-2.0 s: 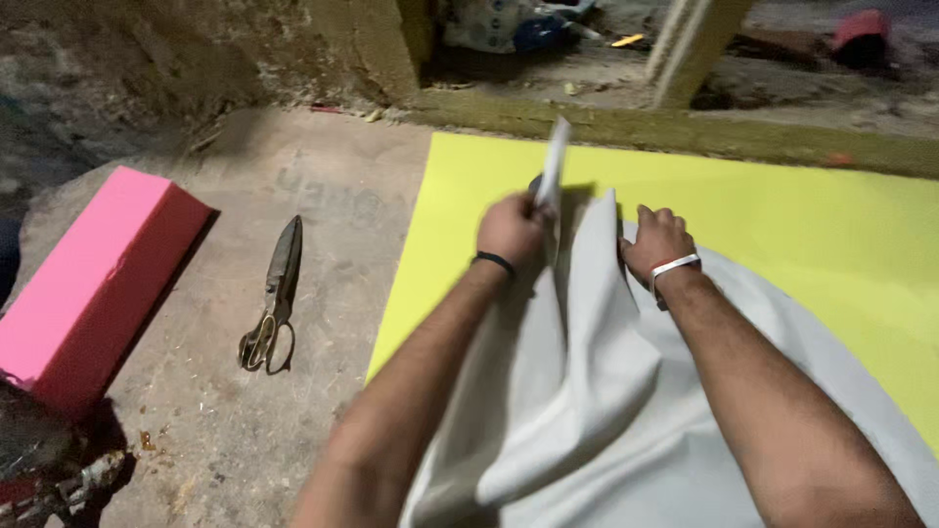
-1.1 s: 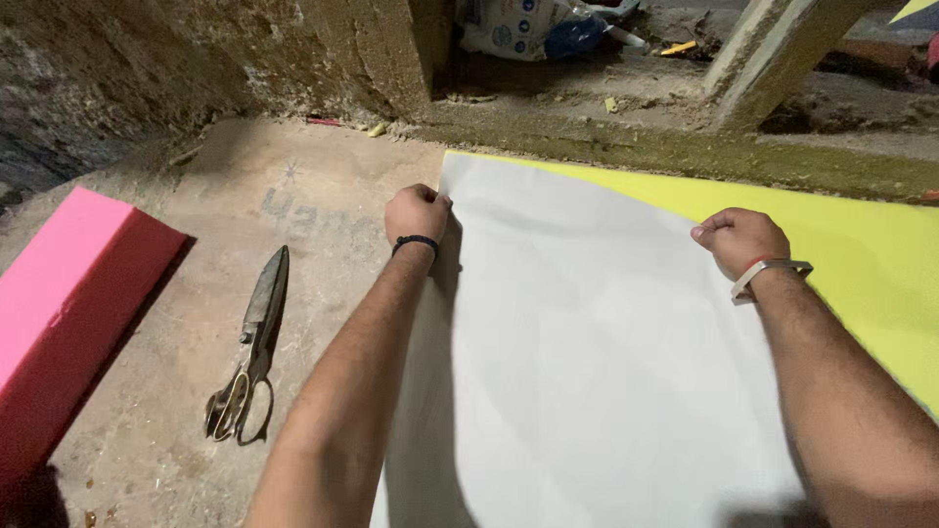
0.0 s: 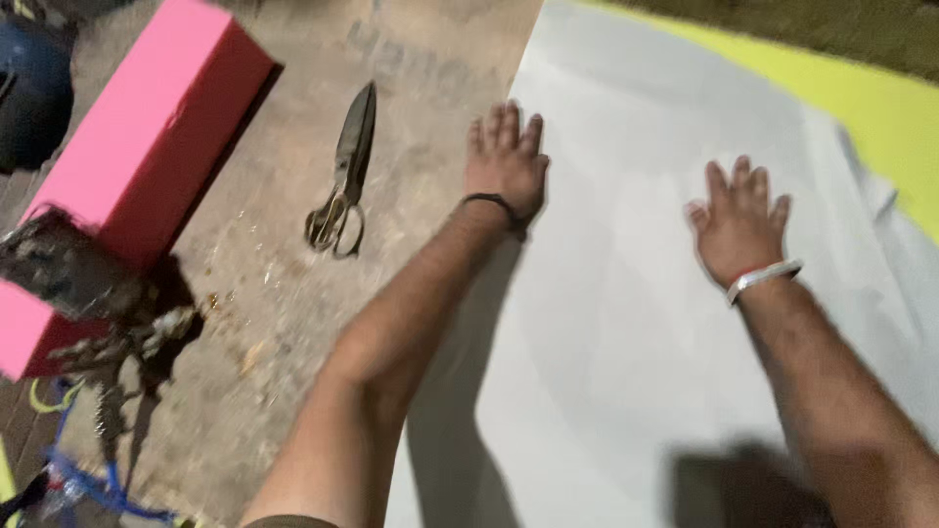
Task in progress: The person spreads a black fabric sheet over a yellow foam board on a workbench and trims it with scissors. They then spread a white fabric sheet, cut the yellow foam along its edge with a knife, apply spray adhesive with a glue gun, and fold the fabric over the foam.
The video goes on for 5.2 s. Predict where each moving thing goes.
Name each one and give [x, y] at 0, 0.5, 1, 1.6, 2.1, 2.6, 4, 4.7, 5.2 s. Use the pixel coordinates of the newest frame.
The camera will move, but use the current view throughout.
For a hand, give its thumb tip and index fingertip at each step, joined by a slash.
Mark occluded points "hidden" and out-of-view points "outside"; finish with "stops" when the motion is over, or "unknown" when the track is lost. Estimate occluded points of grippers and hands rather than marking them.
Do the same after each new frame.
white fabric sheet with dark grey reverse: [631, 293] [670, 309] [678, 362] [592, 358] [609, 398] [611, 406] [580, 378] [614, 348] [614, 348]
left hand: [550, 168]/[540, 117] [432, 308]/[410, 267] [469, 443]/[447, 384] outside [668, 444]/[645, 373] [814, 355]/[803, 283] outside [713, 474]/[692, 402] [605, 174]/[575, 121]
right hand: [699, 205]/[728, 162] [504, 308]/[537, 250] [544, 398]/[562, 337] outside [907, 492]/outside [929, 390]/outside outside [810, 467]/[858, 420] [704, 213]/[749, 164]

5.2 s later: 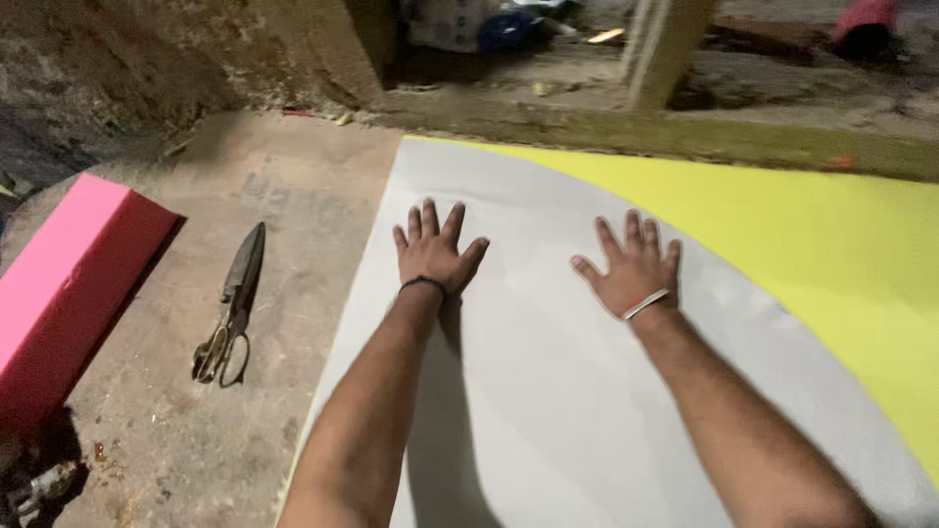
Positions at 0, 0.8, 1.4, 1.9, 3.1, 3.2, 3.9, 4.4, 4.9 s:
white fabric sheet with dark grey reverse: [565, 381] [565, 381] [565, 381] [565, 381] [577, 342] [574, 345] [548, 371] stops
long pink foam block: [76, 286] [76, 286] [76, 286] [76, 286] [76, 286] [76, 286] [76, 286] [92, 306] [99, 314]
left hand: [486, 244]/[457, 205] [410, 398]/[376, 352] outside/[432, 518] outside outside outside outside/[5, 389] [87, 342]/[100, 332] [132, 292]/[141, 294]
right hand: [575, 265]/[603, 220] [576, 226]/[600, 193] outside/[541, 520] outside outside outside/[438, 527] outside [10, 498]/outside [7, 512]/outside

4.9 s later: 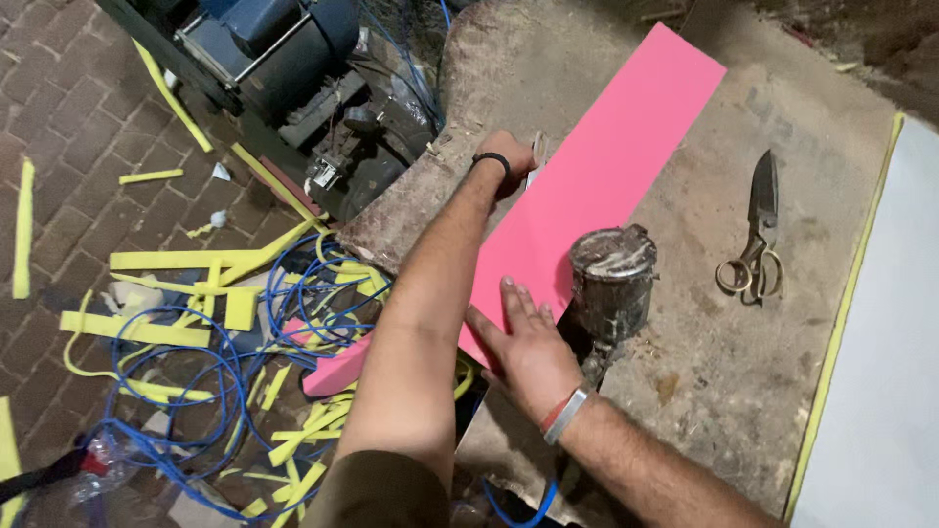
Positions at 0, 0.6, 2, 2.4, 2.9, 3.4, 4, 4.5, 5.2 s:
long thin metal knife blade: [534, 154] hidden outside outside [918, 138] [934, 167] outside outside outside
long pink foam block: [594, 191] [576, 187] [591, 147] [591, 147] [591, 147] [591, 147] [591, 147] hidden hidden
left hand: [538, 159]/[525, 161] [168, 11]/[196, 28] [921, 280]/[909, 230] [904, 172]/[872, 120] [895, 166]/[857, 120] [890, 168]/[853, 121] [876, 169]/[845, 119] outside outside
right hand: [489, 370]/[472, 303] [478, 359]/[457, 294] outside outside outside outside outside outside outside

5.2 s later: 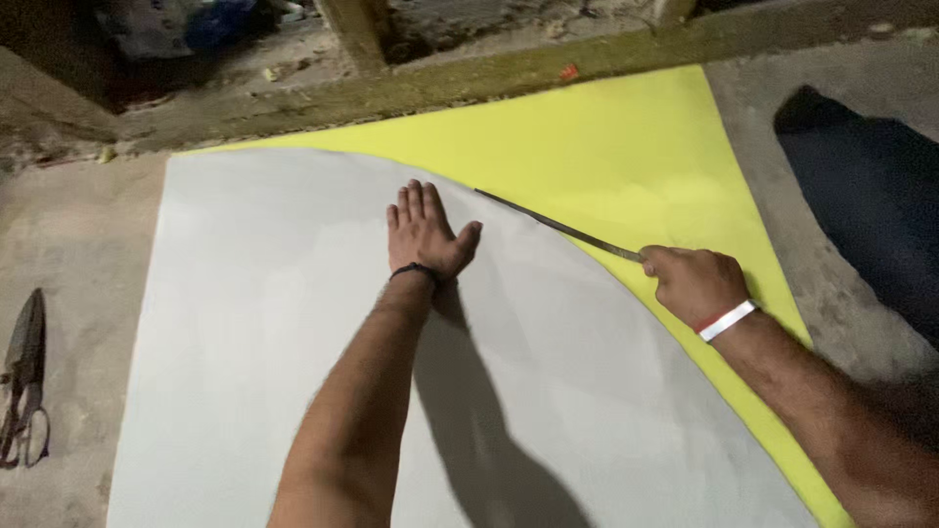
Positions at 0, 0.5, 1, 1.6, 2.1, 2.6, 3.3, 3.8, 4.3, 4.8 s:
curved yellow foam offcut: hidden hidden hidden hidden hidden hidden [653, 205] [820, 195] outside outside
long thin metal knife blade: [560, 226] [609, 261] [676, 347] [748, 466] outside outside [720, 347] outside hidden hidden
left hand: [477, 225]/[425, 182] [528, 258]/[477, 214] [712, 427]/[650, 344] outside/[733, 491] outside outside [694, 508]/[650, 425] [703, 471]/[654, 387] [655, 466]/[625, 395] outside
right hand: [645, 262]/[636, 259] [717, 339]/[700, 330] [772, 445]/[759, 430] outside outside outside [771, 403]/[783, 398] outside outside outside

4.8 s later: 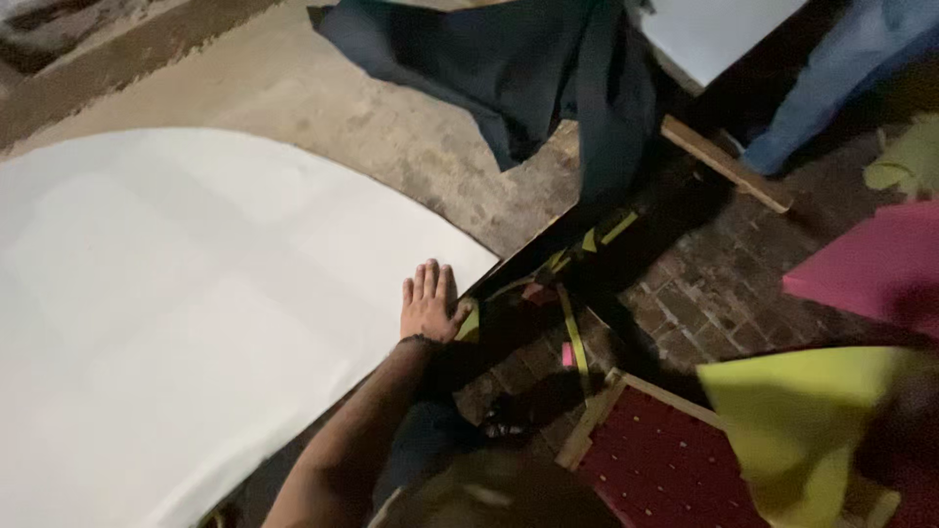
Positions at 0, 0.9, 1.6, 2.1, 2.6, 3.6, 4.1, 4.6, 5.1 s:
white fabric sheet with dark grey reverse: [191, 293] [175, 312] [155, 329] [165, 323] [192, 296] [154, 282] [154, 282] [147, 282] [261, 273]
large yellow foam sheet: hidden hidden [327, 200] [17, 370] stops
long thin metal knife blade: hidden [333, 155] [267, 152] [380, 107] [472, 165] [234, 276] outside outside outside
left hand: [468, 303]/[442, 264] [316, 226]/[285, 205] [308, 233]/[289, 225] [335, 229]/[330, 210] [430, 252]/[401, 222] [178, 459]/[123, 494] [71, 524]/outside outside [244, 340]/[236, 334]
right hand: [823, 481]/[853, 473] [357, 185]/[373, 176] [302, 178]/[310, 171] [394, 171]/[406, 178] [496, 218]/[500, 223] [297, 307]/[311, 306] [37, 450]/[59, 448] [169, 400]/[176, 394] [329, 312]/[330, 309]

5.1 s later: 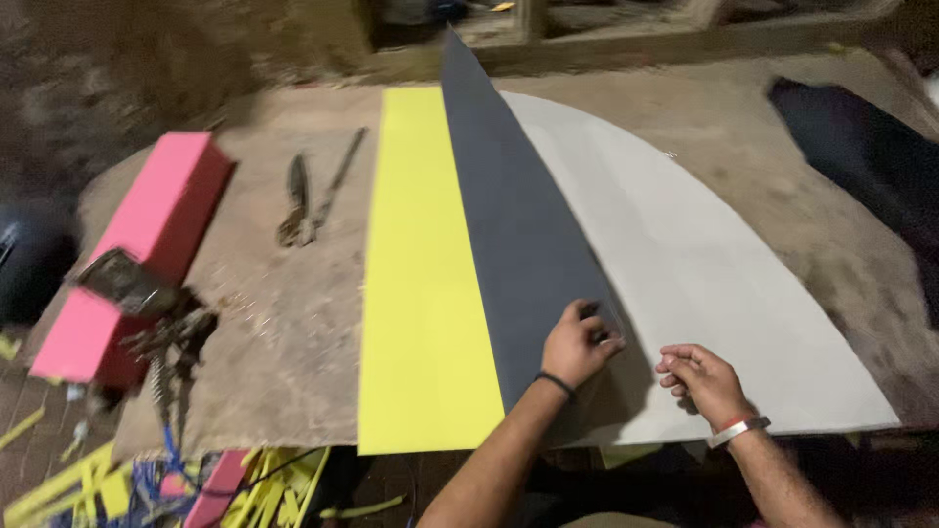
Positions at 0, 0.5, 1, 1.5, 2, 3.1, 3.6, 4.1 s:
white fabric sheet with dark grey reverse: [631, 286] [645, 271] [602, 263] [602, 263] [602, 263] [602, 263] [602, 263] hidden
black fabric piece: [873, 154] [873, 154] outside outside outside hidden hidden hidden
left hand: [620, 344]/[611, 333] [803, 377]/[790, 371] [806, 350]/[800, 352] [922, 363]/[900, 344] [886, 383]/[844, 358] outside [224, 425]/[201, 423] [193, 348]/[193, 367]
right hand: [671, 361]/[663, 355] [858, 416]/[846, 409] outside outside outside [382, 422]/[401, 423] [300, 370]/[308, 369] [259, 382]/[272, 380]

